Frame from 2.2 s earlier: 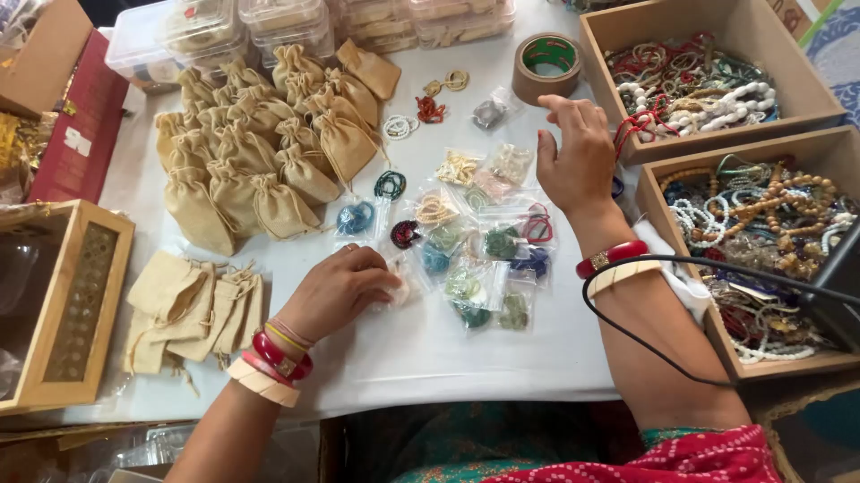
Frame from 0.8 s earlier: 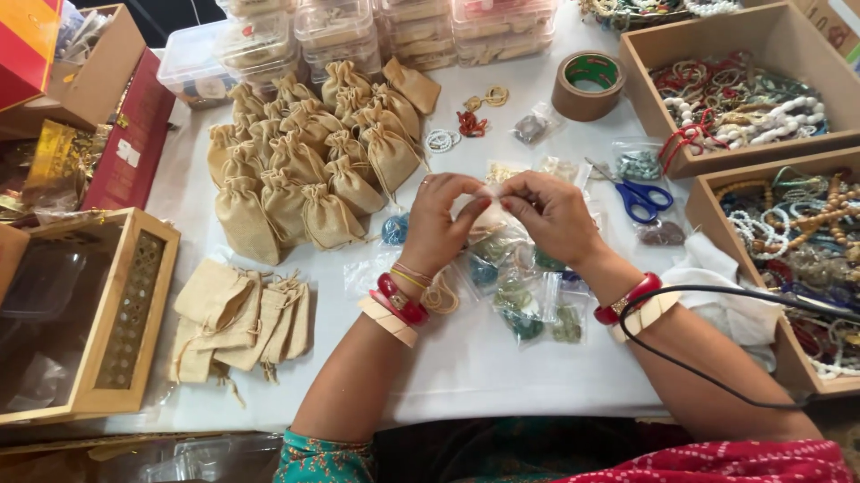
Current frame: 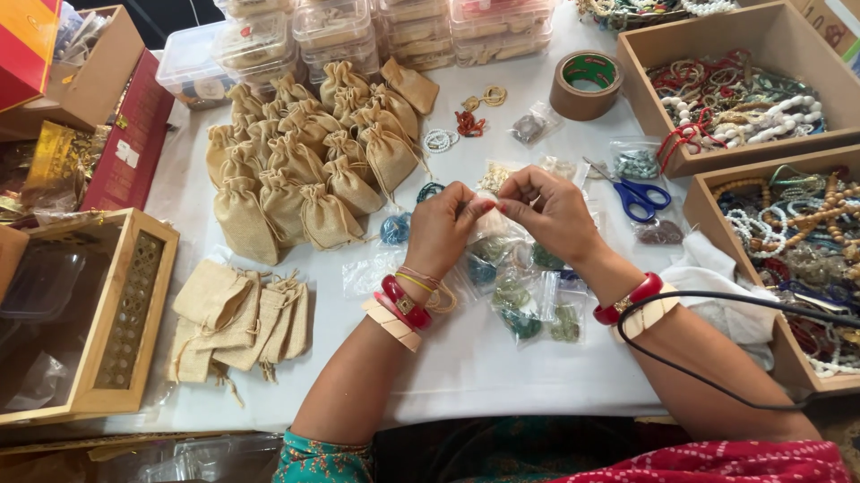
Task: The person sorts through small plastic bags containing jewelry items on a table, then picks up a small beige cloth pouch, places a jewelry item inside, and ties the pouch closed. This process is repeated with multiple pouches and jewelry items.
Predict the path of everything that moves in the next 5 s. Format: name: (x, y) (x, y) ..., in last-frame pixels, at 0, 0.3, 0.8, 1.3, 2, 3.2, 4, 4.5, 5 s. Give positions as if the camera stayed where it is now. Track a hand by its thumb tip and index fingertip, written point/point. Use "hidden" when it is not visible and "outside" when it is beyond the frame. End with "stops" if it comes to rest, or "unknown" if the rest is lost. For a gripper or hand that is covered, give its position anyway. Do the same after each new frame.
white bead string: (439, 140) (439, 140) (439, 140) (439, 140) (449, 148) (491, 208) (500, 228) (500, 231) (492, 230)
small clear zip bag: (488, 215) (487, 217) (489, 206) (488, 206) (351, 167) (501, 211) (509, 231) stops
left hand: (490, 203)/(476, 208) (485, 198)/(475, 204) (472, 194)/(492, 193) (488, 241)/(486, 215) (358, 154)/(341, 149) (523, 225)/(521, 201) (522, 239)/(511, 219) (527, 242)/(526, 222) (521, 235)/(520, 219)
right hand: (501, 206)/(505, 198) (500, 207)/(498, 201) (495, 225)/(495, 210) (490, 243)/(472, 231) (453, 147)/(449, 131) (502, 197)/(492, 186) (516, 233)/(494, 224) (503, 225)/(506, 211) (518, 236)/(480, 229)

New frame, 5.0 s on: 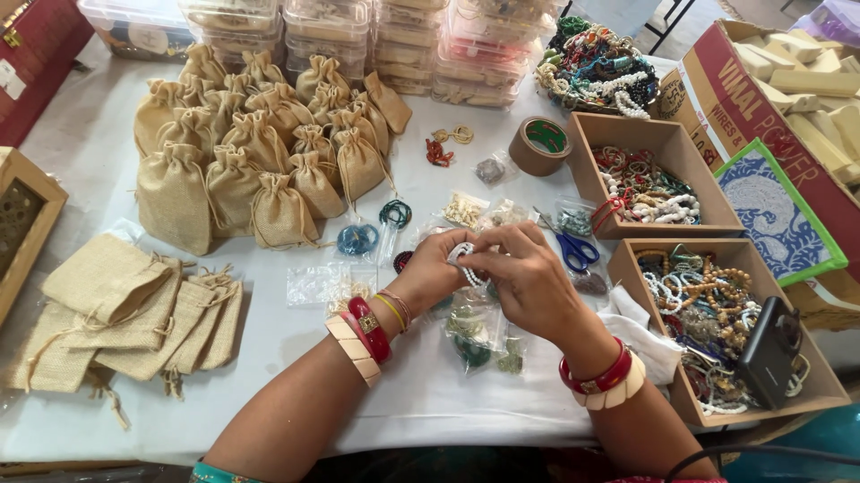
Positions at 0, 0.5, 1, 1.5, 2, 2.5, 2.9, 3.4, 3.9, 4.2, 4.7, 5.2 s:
white bead string: (468, 263) (475, 264) (471, 255) (483, 258) (488, 252) (484, 253) (478, 261) (477, 262) (465, 272) stops
small clear zip bag: (468, 267) (474, 266) (474, 259) (483, 258) (489, 250) (484, 251) (478, 257) (477, 258) (465, 270) stops
small clear zip bag: hidden hidden hidden hidden hidden hidden hidden hidden hidden hidden (303, 294) (422, 261)
left hand: (486, 272)/(486, 257) (499, 294)/(503, 259) (490, 273)/(504, 241) (490, 281)/(495, 254) (481, 239)/(481, 236) (476, 234)/(464, 235) (481, 239)/(468, 237) (471, 239)/(462, 240) (446, 227)/(434, 198) (367, 223)/(356, 210) (307, 314)/(301, 263) (437, 271)/(425, 260)
right hand: (498, 273)/(466, 260) (486, 269)/(485, 253) (494, 271)/(479, 260) (492, 254)/(491, 240) (498, 244)/(502, 227) (493, 251)/(500, 242) (489, 251)/(492, 241) (486, 251)/(491, 241) (503, 229)/(505, 213) (532, 220)/(532, 212) (522, 231)/(519, 228) (512, 235)/(510, 231)

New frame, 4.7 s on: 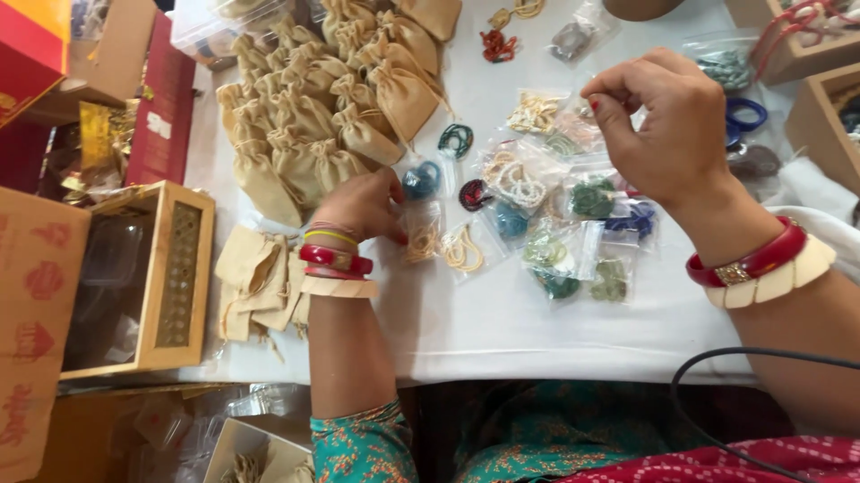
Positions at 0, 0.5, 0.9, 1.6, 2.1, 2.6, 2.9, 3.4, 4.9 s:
dark red bead string: (474, 195) (474, 195) (474, 195) (474, 195) (474, 195) (474, 195) (474, 195) (474, 195) (505, 105)
small clear zip bag: (392, 221) (477, 171) (505, 157) (511, 163) (513, 172) (514, 180) (503, 172) (425, 127) (498, 151)
left hand: (399, 239)/(385, 194) (498, 178)/(479, 170) (507, 174)/(499, 133) (523, 177)/(524, 129) (526, 182)/(535, 158) (542, 188)/(546, 152) (535, 184)/(526, 155) (476, 128)/(436, 118) (528, 181)/(516, 154)
right hand: (602, 98)/(597, 96) (585, 109)/(581, 105) (541, 163)/(538, 151) (518, 199)/(499, 170) (510, 210)/(511, 185) (512, 221)/(520, 177) (532, 224)/(512, 174) (501, 183)/(497, 147) (518, 86)/(519, 65)

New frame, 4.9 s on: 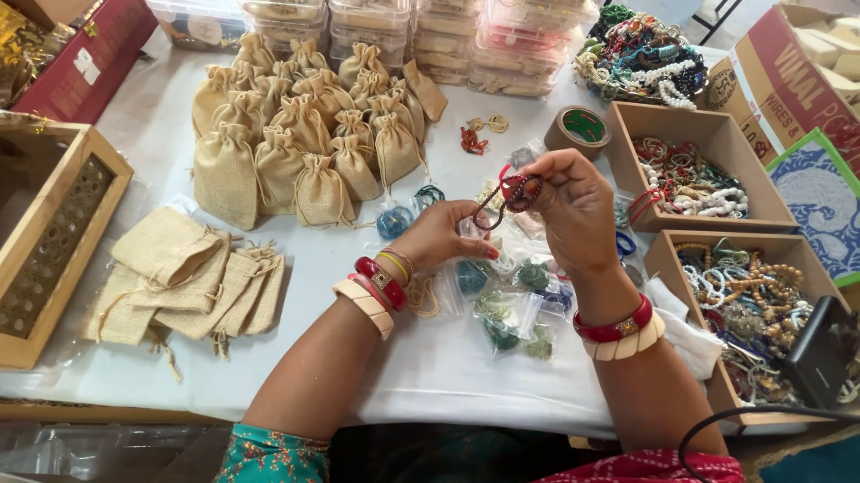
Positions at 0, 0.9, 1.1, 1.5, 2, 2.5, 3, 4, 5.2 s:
dark red bead string: (517, 192) (487, 221) (482, 224) (472, 232) (471, 226) (475, 227) (471, 223) hidden (561, 196)
small clear zip bag: (476, 228) (481, 230) (477, 230) (475, 234) (470, 223) (474, 220) (469, 219) hidden (561, 196)
left hand: (496, 256)/(487, 234) (498, 261)/(507, 233) (496, 257)/(505, 232) (498, 260)/(509, 231) (495, 248)/(501, 224) (481, 204)/(496, 204) (474, 198)/(474, 199) (459, 181)/(454, 173) (202, 272)/(164, 253)
right hand: (533, 182)/(534, 169) (502, 218)/(496, 203) (502, 221)/(488, 209) (487, 227)/(493, 212) (485, 231)/(483, 221) (501, 197)/(502, 196) (498, 209)/(501, 203) (582, 163)/(581, 160) (470, 246)/(461, 254)

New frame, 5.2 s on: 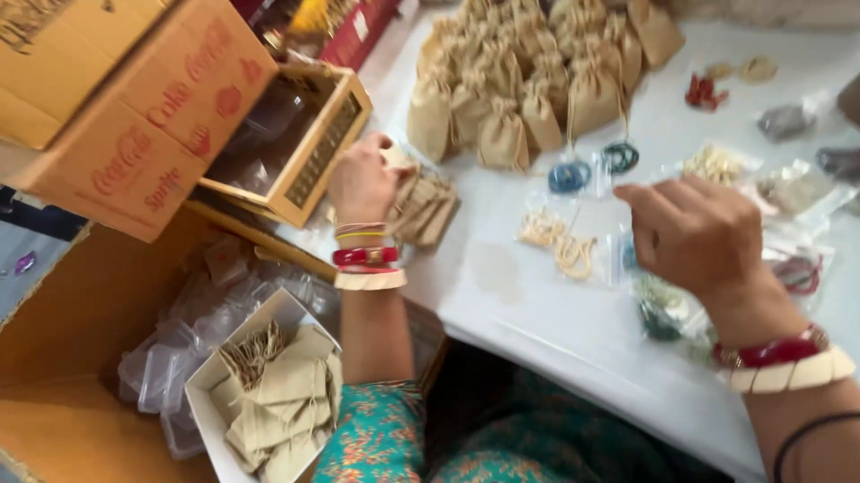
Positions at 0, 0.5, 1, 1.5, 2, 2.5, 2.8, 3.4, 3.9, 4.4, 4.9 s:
small clear zip bag: hidden hidden (409, 130) (439, 95) (629, 156) (650, 172) (650, 168) (622, 138) (492, 127) (519, 187) hidden
left hand: (409, 172)/(390, 153) (385, 158)/(372, 153) (414, 134)/(414, 122) (426, 78)/(424, 81) (636, 128)/(637, 135) (644, 161)/(652, 174) (647, 155)/(651, 170) (623, 120)/(628, 125) (490, 128)/(492, 118) (498, 188)/(503, 183) (305, 201)/(277, 182)
right hand: (639, 193)/(625, 199) (700, 177)/(683, 182) (712, 186)/(696, 187) (707, 200)/(691, 197) (756, 159)/(746, 148) (670, 172)/(669, 158) (666, 171)/(664, 155) (732, 156)/(737, 159) (721, 172)/(758, 157) (642, 243)/(654, 207) (649, 235)/(644, 208)

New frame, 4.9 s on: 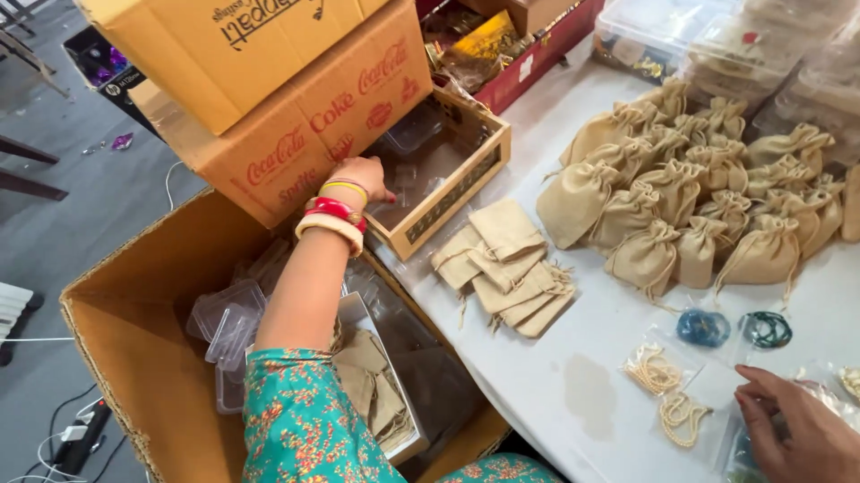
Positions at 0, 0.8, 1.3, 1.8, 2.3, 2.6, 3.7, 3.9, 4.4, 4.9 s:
clear plastic zip bag: (383, 199) (635, 228) (769, 348) (783, 374) (786, 378) (780, 381) (787, 344) (767, 319) (778, 326) (796, 338)
orange-red bead string: outside outside outside outside outside outside outside (842, 301) outside (801, 336)
left hand: (392, 199)/(372, 169) (606, 213)/(624, 196) (731, 323)/(741, 329) (809, 382)/(841, 362) (782, 406)/(847, 367) (787, 413)/(840, 372) (784, 359)/(817, 318) (777, 337)/(794, 292) (784, 343)/(795, 286) (799, 364)/(811, 301)
right hand: (741, 399)/(747, 367) (734, 394)/(742, 367) (822, 378)/(820, 371) (805, 373)/(798, 384) (812, 384)/(808, 372) (791, 388)/(799, 371) outside (848, 311)/(851, 269) outside (822, 345)/(840, 333)

